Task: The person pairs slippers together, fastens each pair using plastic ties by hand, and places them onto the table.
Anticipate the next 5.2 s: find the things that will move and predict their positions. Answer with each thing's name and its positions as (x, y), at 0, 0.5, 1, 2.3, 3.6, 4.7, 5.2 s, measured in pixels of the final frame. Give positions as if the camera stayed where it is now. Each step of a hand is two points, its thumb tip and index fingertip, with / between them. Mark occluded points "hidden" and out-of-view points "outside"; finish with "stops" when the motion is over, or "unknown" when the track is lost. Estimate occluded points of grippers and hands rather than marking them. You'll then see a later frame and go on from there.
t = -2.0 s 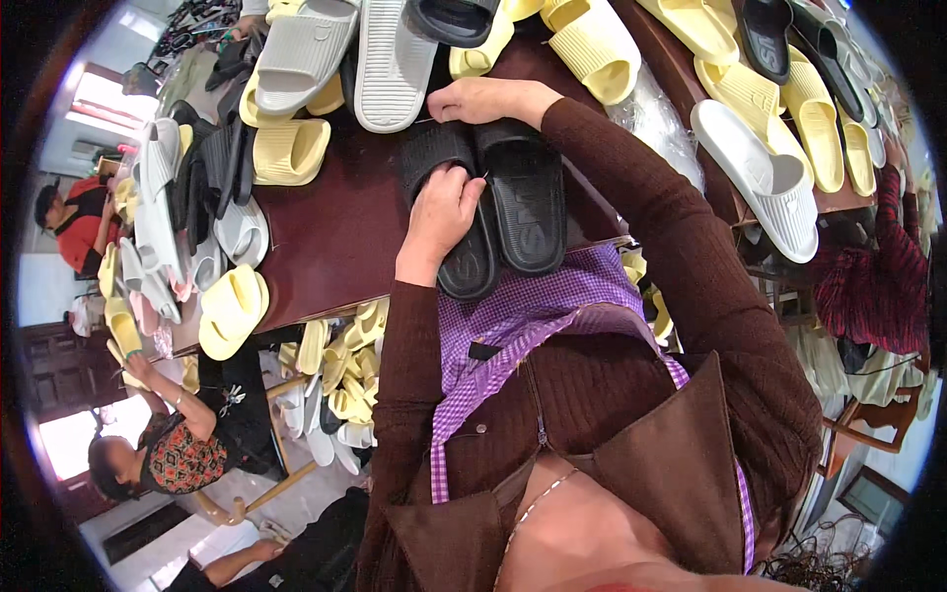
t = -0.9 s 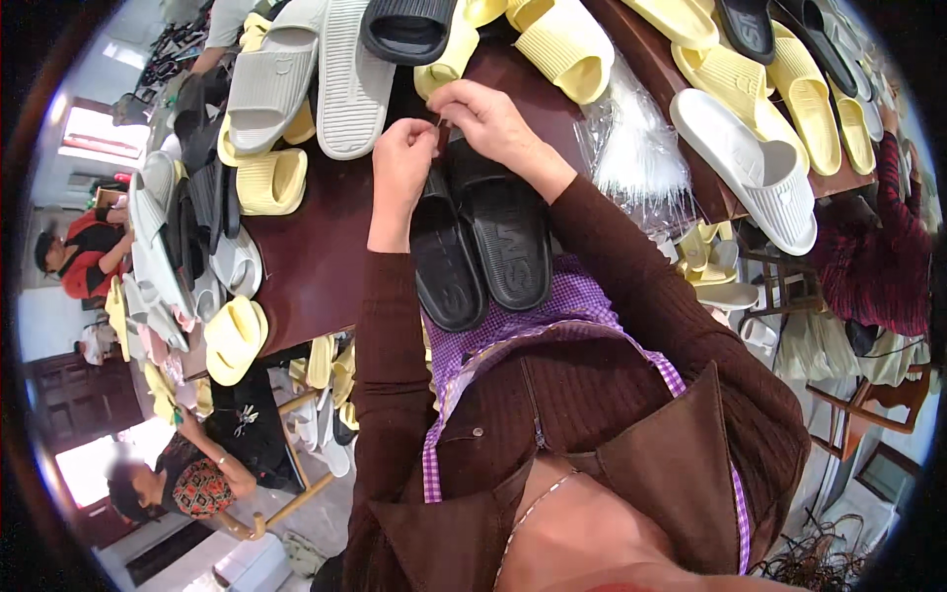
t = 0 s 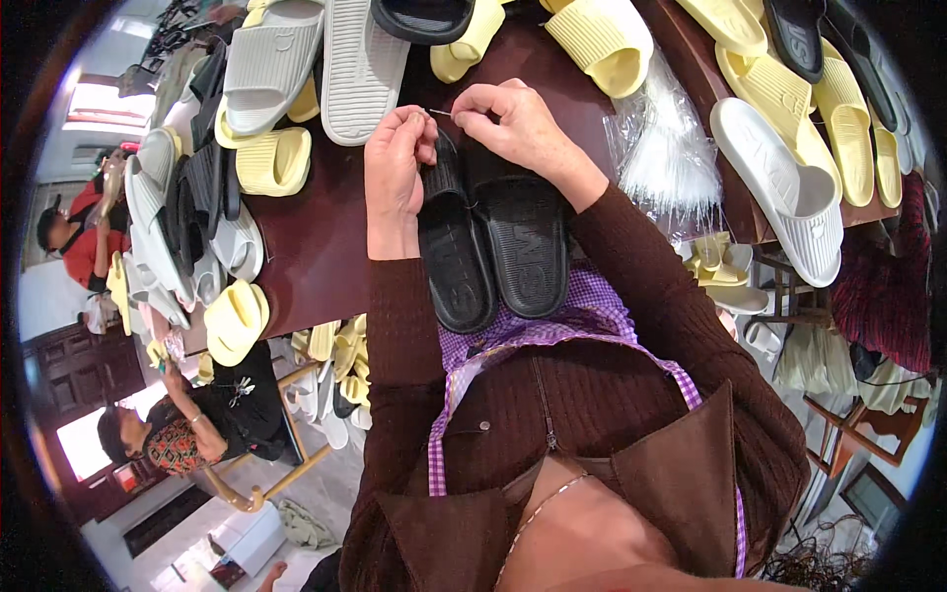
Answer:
black slipper: (456, 244) (456, 244) (456, 244) (456, 244) (456, 244) (452, 225) (617, 138)
black slipper: (521, 226) (521, 226) (521, 226) (521, 226) (521, 226) (534, 174) (759, 72)
left hand: (417, 113)/(426, 113) (421, 116)/(430, 117) (422, 116)/(430, 119) (425, 121)/(431, 121) (438, 121)/(444, 120) (361, 171)/(361, 162) (364, 169)/(365, 160)
right hand: (462, 116)/(460, 113) (461, 120)/(459, 117) (461, 120)/(459, 117) (454, 126)/(450, 122) (459, 121)/(460, 118) (475, 199)/(503, 193) (686, 96)/(712, 107)

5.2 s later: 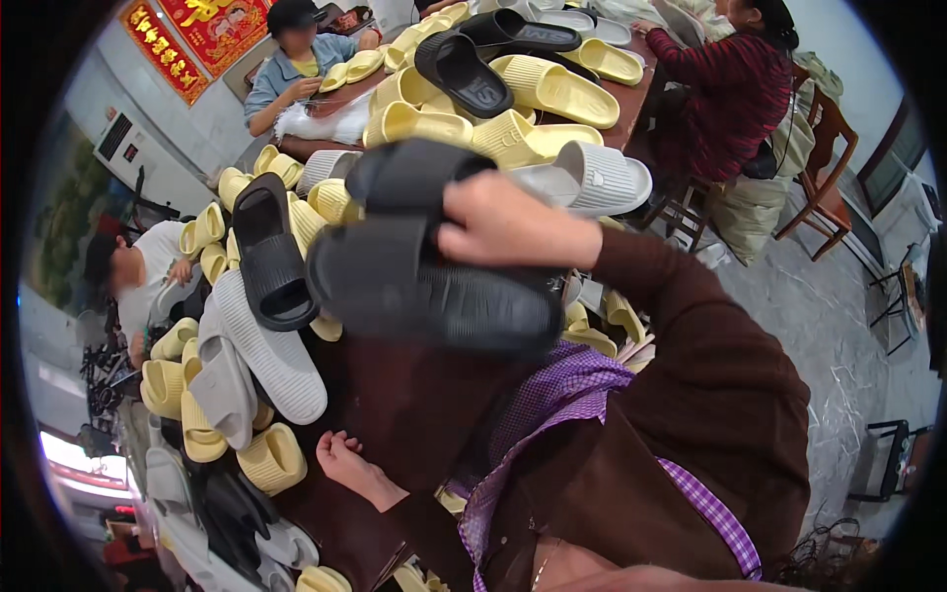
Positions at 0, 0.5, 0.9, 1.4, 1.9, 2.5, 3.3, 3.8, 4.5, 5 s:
black slipper: (432, 292) (481, 100) (461, 129) (464, 115) (482, 76) (495, 49) stops
black slipper: (436, 185) (491, 44) (504, 14) stops
yellow slipper: (419, 127) (419, 127) (419, 127) (392, 129) (427, 129) (441, 119) stops
yellow slipper: (533, 141) (533, 141) (533, 141) (533, 141) (531, 113) (554, 86) stops
left hand: (333, 436)/(329, 430) (335, 434)/(331, 428) (337, 437)/(332, 430) (338, 443)/(333, 437) (335, 453)/(329, 449) (331, 462)/(327, 459) (334, 446)/(329, 443) (336, 451)/(331, 448) (331, 450)/(329, 446) (231, 581)/(155, 435)
right hand: (439, 230)/(461, 215) (488, 70)/(494, 55) (470, 129)/(432, 101) (488, 141)/(438, 125) (500, 97)/(467, 80) (509, 64)/(486, 49) (508, 116)/(472, 104) (501, 112)/(478, 107) (504, 93)/(483, 89) (412, 109)/(348, 79)

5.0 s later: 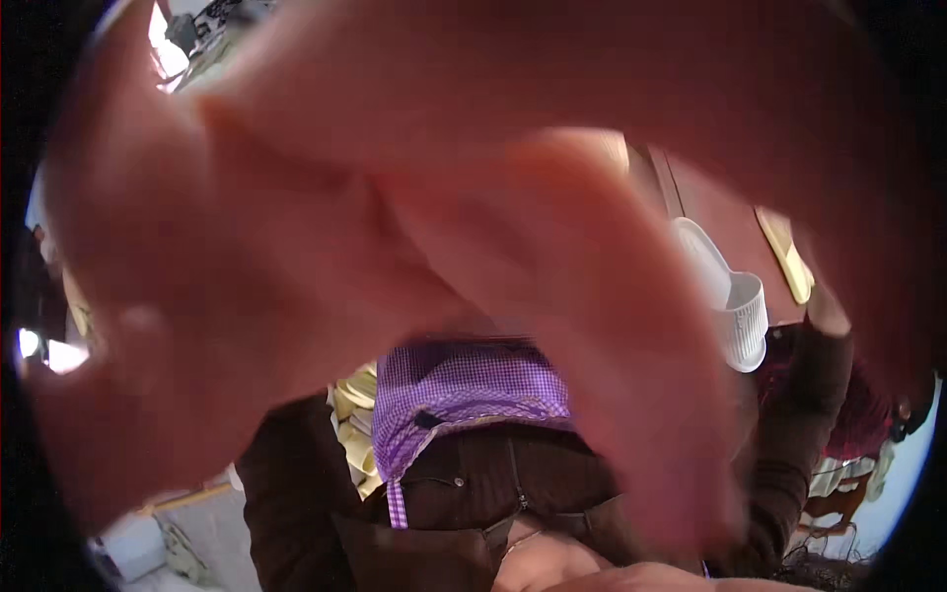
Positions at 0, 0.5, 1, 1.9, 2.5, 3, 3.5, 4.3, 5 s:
black slipper: (518, 42) (518, 42) (518, 42) (424, 206) (367, 241) (271, 264) (432, 273) stops
black slipper: (488, 80) (489, 82) (489, 85) (465, 302) (463, 303) (516, 304) (520, 268) stops
thin plastic tie: hidden hidden hidden hidden hidden hidden hidden (659, 331) (619, 346)
right hand: (770, 154)/(766, 81) (668, 58)/outside (510, 68)/(527, 50) (481, 296)/(468, 274) (517, 329)/(522, 286) (605, 291)/(604, 258) (546, 152)/(549, 128) (654, 351)/(660, 347) (625, 363)/(626, 369)

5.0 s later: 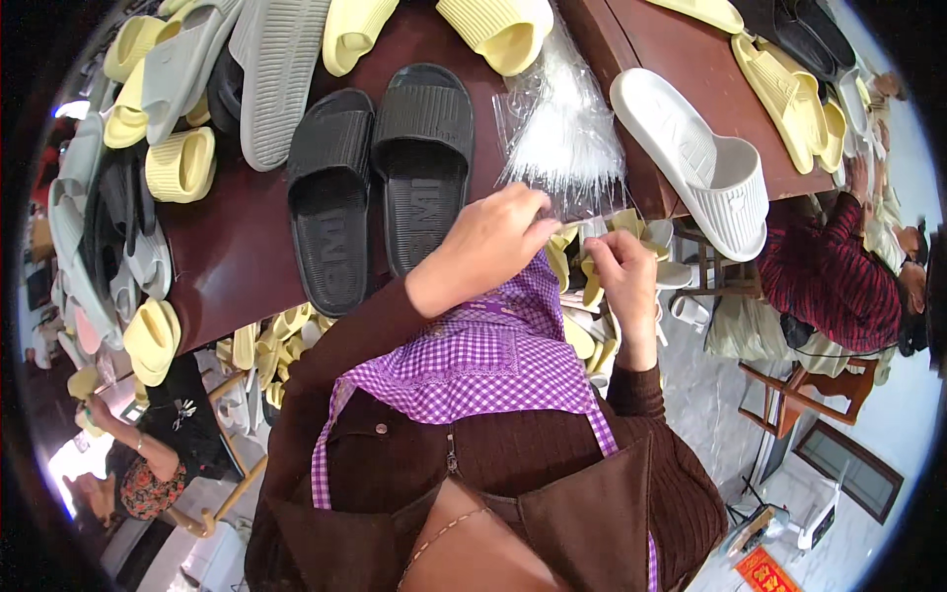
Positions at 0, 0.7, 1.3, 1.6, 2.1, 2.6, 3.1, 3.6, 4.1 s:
thin plastic tie: (580, 223) (588, 219) (517, 290) (445, 293) (405, 253) hidden hidden hidden hidden
thin plastic tie: hidden hidden hidden hidden hidden (618, 171) (550, 190) (478, 215) (411, 241)
left hand: (550, 226)/(541, 209) (551, 214)/(543, 214) (477, 313)/(467, 312) (392, 332)/(377, 331) (329, 307)/(324, 317) (510, 226)/(512, 173) (569, 212)/(585, 164) (482, 200)/(492, 185) (402, 230)/(417, 227)
right hand: (592, 241)/(597, 247) (617, 214)/(624, 202) (570, 167)/(577, 129) (576, 171)/(579, 137) (603, 171)/(599, 176) (664, 175)/(647, 191) (743, 260)/(723, 280) (569, 238)/(558, 265) (415, 271)/(418, 297)

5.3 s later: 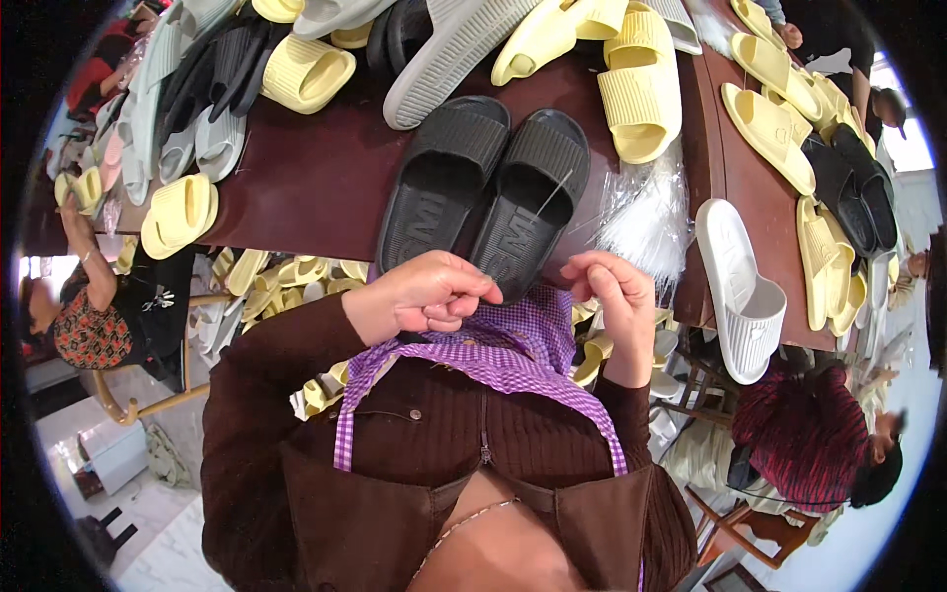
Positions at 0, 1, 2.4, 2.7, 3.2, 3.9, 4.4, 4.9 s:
black slipper: (444, 185) (444, 185) (444, 185) (444, 185) (444, 185) (443, 178) (442, 180) (443, 220)
black slipper: (530, 203) (527, 204) (527, 214) (523, 218) (517, 223) (510, 230) stops
thin plastic tie: (533, 219) (561, 132) (524, 183) (519, 186) (545, 109) (485, 89) (475, 87) (533, 99)
left hand: (485, 285)/(491, 301) (558, 189)/(565, 197) (461, 238)/(479, 246) (451, 249)/(465, 259) (451, 184)/(458, 199) (469, 161)/(472, 180) (477, 162)/(478, 178) (500, 103)/(507, 105)
right hand: (591, 270)/(574, 262) (578, 113)/(588, 111) (556, 119)/(561, 116) unknown

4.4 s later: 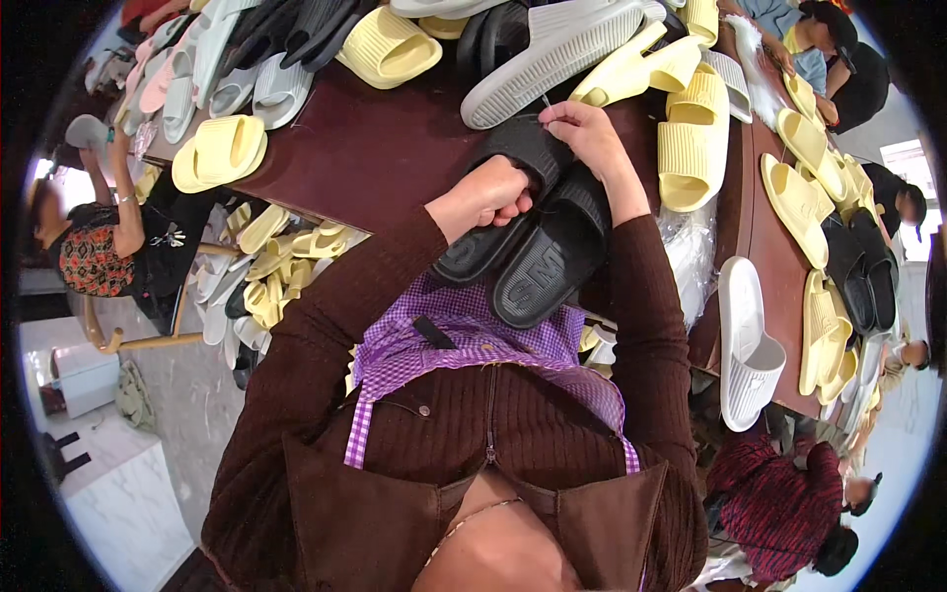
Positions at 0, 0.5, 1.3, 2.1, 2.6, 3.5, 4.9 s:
black slipper: (502, 185) (508, 222) (508, 222) (508, 222) (508, 222) (508, 222) (534, 204)
black slipper: (553, 249) (553, 249) (553, 249) (553, 249) (553, 249) (553, 249) (614, 223)
thin plastic tie: (546, 107) (601, 131) (604, 128) (602, 130) (598, 130) (598, 137) hidden
left hand: (532, 177)/(530, 192) (576, 129)/(579, 132) (600, 129)/(598, 128) (597, 133)/(593, 137) (592, 129)/(589, 133) (590, 135)/(590, 134) (457, 105)/(461, 98)
right hand: (553, 125)/(543, 118) (598, 139)/(609, 127) (609, 142)/(605, 140) (606, 145)/(606, 144) (606, 146)/(607, 147) (605, 150)/(605, 148) (580, 214)/(585, 199)

